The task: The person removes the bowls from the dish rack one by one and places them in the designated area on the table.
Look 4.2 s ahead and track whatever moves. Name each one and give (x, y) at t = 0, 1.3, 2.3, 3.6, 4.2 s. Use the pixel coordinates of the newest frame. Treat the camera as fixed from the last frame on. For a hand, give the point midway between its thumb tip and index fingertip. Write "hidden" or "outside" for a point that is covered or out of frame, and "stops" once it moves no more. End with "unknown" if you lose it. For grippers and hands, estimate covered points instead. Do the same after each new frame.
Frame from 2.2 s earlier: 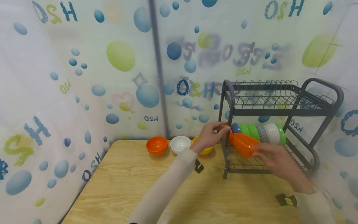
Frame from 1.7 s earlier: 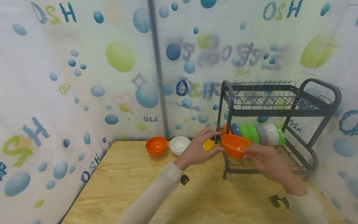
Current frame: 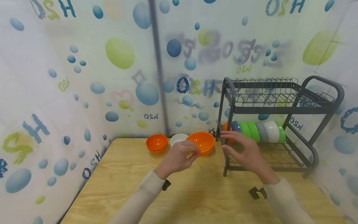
orange bowl: (201, 143) (161, 130) (159, 140) (158, 138) (157, 141)
left hand: (197, 155) (161, 138) (159, 148) (166, 142) (187, 134)
right hand: (219, 143) (227, 119) stops

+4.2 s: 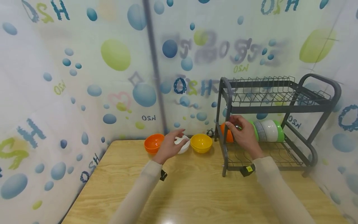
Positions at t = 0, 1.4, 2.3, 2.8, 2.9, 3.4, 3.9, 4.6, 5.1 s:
orange bowl: (226, 133) (226, 133) (229, 134) (230, 133) (230, 133) (232, 131) (233, 129) (237, 128) (241, 133)
left hand: (184, 135) (227, 114) stops
right hand: (225, 120) (227, 127) (227, 131) (230, 131) (231, 130) (235, 129) (238, 127) (246, 130) (251, 136)

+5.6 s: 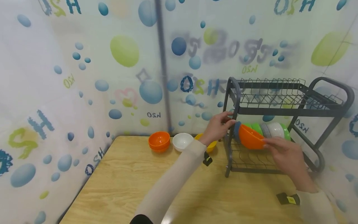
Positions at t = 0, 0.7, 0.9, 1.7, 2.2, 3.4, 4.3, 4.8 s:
orange bowl: (251, 138) (239, 144) (234, 146) (220, 150) (211, 149) (171, 129) (160, 137) (161, 138)
left hand: (232, 118) (223, 139) (223, 149) (214, 164) (206, 161) (169, 137) (159, 143) (160, 144)
right hand: (261, 144) (247, 152) (242, 155) (229, 159) (220, 155) (232, 117) (230, 120) (230, 120)

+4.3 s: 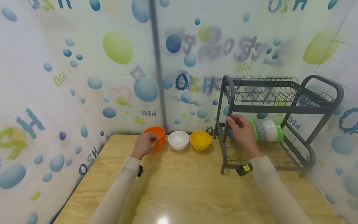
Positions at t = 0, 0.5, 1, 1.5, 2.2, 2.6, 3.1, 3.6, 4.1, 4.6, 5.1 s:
shallow blue bowl: (231, 133) (231, 133) (231, 133) (231, 133) (231, 133) (231, 133) (231, 133) (238, 130) stops
left hand: (154, 141) (155, 142) (157, 141) (171, 138) (195, 130) (212, 122) (227, 114) stops
right hand: (225, 118) (225, 118) (225, 118) (225, 118) (227, 117) (232, 120) (235, 124) (235, 127) (236, 129) (239, 129) (239, 128)

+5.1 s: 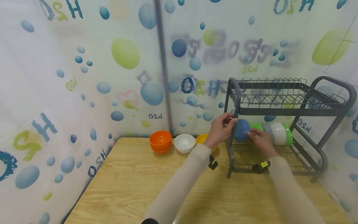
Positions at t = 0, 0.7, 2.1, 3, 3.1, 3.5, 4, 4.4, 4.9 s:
shallow blue bowl: (242, 131) (244, 128) (249, 138) (221, 155) (219, 157) (211, 165) (203, 159) (188, 153) (173, 155)
left hand: (234, 119) (234, 119) (230, 121) (215, 161) (213, 166) (208, 180) (200, 173) (187, 167) (172, 168)
right hand: (246, 131) (250, 130) (260, 146) (231, 163) (229, 165) (221, 171) (217, 159) (229, 137) (232, 122)

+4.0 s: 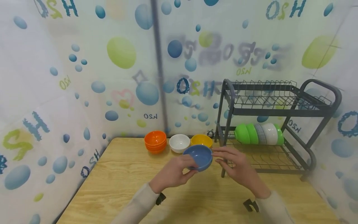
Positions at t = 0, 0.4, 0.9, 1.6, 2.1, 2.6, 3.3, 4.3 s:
shallow blue bowl: (198, 157) (183, 152) (168, 155) (156, 162) (155, 164) stops
left hand: (195, 172) (182, 167) (167, 168) (155, 174) (155, 176) (156, 175) (173, 159) (208, 135)
right hand: (212, 159) (223, 137) (226, 122) (223, 123) stops

